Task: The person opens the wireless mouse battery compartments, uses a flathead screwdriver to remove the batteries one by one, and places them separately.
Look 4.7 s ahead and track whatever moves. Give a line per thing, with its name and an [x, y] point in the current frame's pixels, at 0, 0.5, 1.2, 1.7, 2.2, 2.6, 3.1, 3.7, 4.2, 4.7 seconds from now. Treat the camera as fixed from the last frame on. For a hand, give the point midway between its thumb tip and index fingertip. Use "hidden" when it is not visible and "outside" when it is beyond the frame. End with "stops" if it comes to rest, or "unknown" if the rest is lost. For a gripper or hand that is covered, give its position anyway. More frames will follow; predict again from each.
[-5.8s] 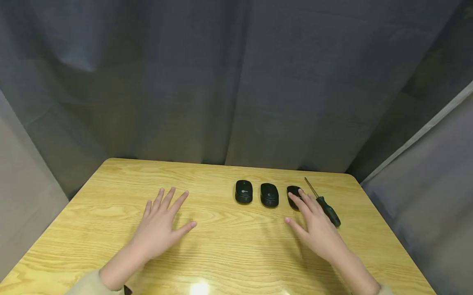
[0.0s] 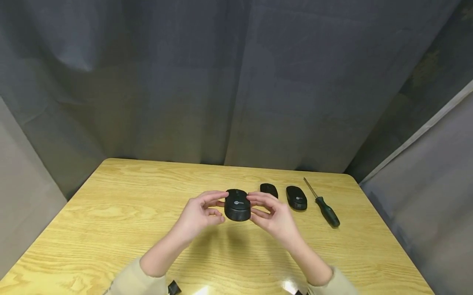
black wireless mouse: [237, 205] [233, 210] [235, 213] [234, 223] [233, 231] [234, 234] [233, 233] [233, 232] [234, 235] [229, 237]
black curved battery cover: hidden hidden [240, 202] [240, 209] [239, 216] [240, 219] [240, 217] [239, 213] [238, 210] [234, 202]
left hand: [234, 204] [232, 208] [234, 211] [235, 216] [236, 223] [236, 226] [235, 225] [236, 225] [236, 228] [231, 229]
right hand: [254, 206] [250, 211] [252, 208] [251, 212] [249, 216] [245, 219] [244, 218] [245, 216] [247, 210] [243, 198]

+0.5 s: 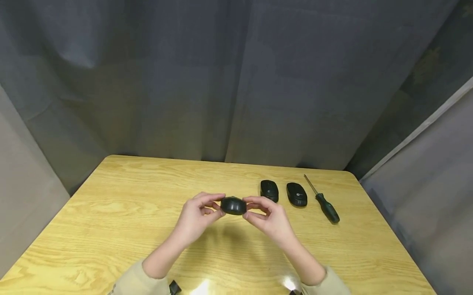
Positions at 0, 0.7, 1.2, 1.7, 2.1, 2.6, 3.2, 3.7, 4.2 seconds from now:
black wireless mouse: [234, 206] [236, 208] [235, 219] [234, 227] [234, 230] [233, 228] [234, 228] [234, 230] [229, 232]
black curved battery cover: hidden [240, 198] [241, 205] [240, 212] [240, 214] [240, 213] [240, 209] [238, 206] [235, 198]
left hand: [232, 203] [234, 207] [235, 212] [236, 219] [237, 222] [236, 221] [236, 220] [236, 223] [232, 224]
right hand: [250, 207] [253, 204] [252, 208] [249, 212] [245, 215] [244, 214] [245, 212] [247, 206] [243, 194]

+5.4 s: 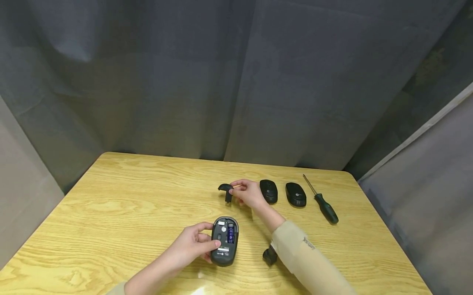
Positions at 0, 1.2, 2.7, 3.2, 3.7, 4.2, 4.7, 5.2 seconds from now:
black wireless mouse: [225, 241] [225, 240] [221, 235] [224, 239] [224, 244] [224, 236] [224, 228] [224, 228]
left hand: [228, 232] [229, 231] [223, 226] [227, 230] [229, 232] [229, 224] stops
right hand: [237, 187] [237, 193] [239, 198] [239, 213] [239, 223] [241, 222] stops

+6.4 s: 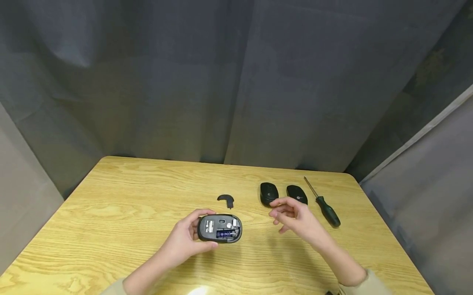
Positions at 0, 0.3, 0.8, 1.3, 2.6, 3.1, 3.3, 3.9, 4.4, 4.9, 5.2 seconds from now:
black wireless mouse: [220, 229] [214, 225] [210, 224] [209, 223] stops
green-handled flathead screwdriver: [322, 202] [322, 202] [322, 202] [322, 202] [322, 202] [326, 200] [328, 199] [327, 194] [324, 187] [316, 183] [309, 184]
blue AA battery: [226, 234] [220, 231] [216, 229] [215, 228] stops
left hand: [224, 226] [218, 223] [214, 222] stops
right hand: [277, 208] [295, 199] [315, 192] [324, 193] [325, 200] [329, 197] [331, 195] [328, 189] [325, 184] [318, 181] [313, 183]

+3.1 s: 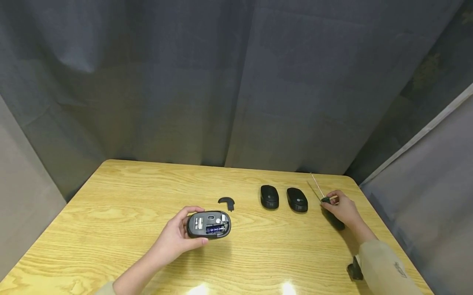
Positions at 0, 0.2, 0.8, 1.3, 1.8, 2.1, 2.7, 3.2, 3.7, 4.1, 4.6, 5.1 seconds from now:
green-handled flathead screwdriver: [326, 202] [328, 200] [327, 195] [324, 188] [315, 184] [309, 185] [299, 188] [285, 208] [279, 215] [276, 223] [275, 225] [273, 226]
right hand: [329, 199] [331, 197] [328, 191] [325, 186] [318, 183] [313, 185] [305, 191] [293, 206] [284, 214] [283, 222] [282, 225] [281, 225]

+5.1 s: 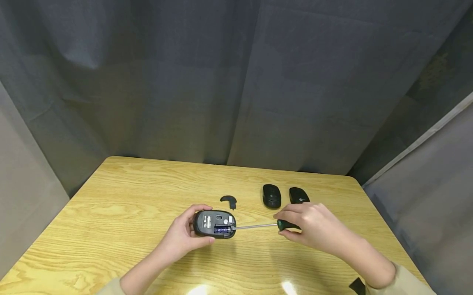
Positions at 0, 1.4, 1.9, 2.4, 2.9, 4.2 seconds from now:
green-handled flathead screwdriver: [276, 225] [274, 227] [270, 227] [266, 227] [266, 227] [289, 217]
right hand: [284, 225] [280, 226] [277, 228] [274, 229] [275, 228] [294, 218]

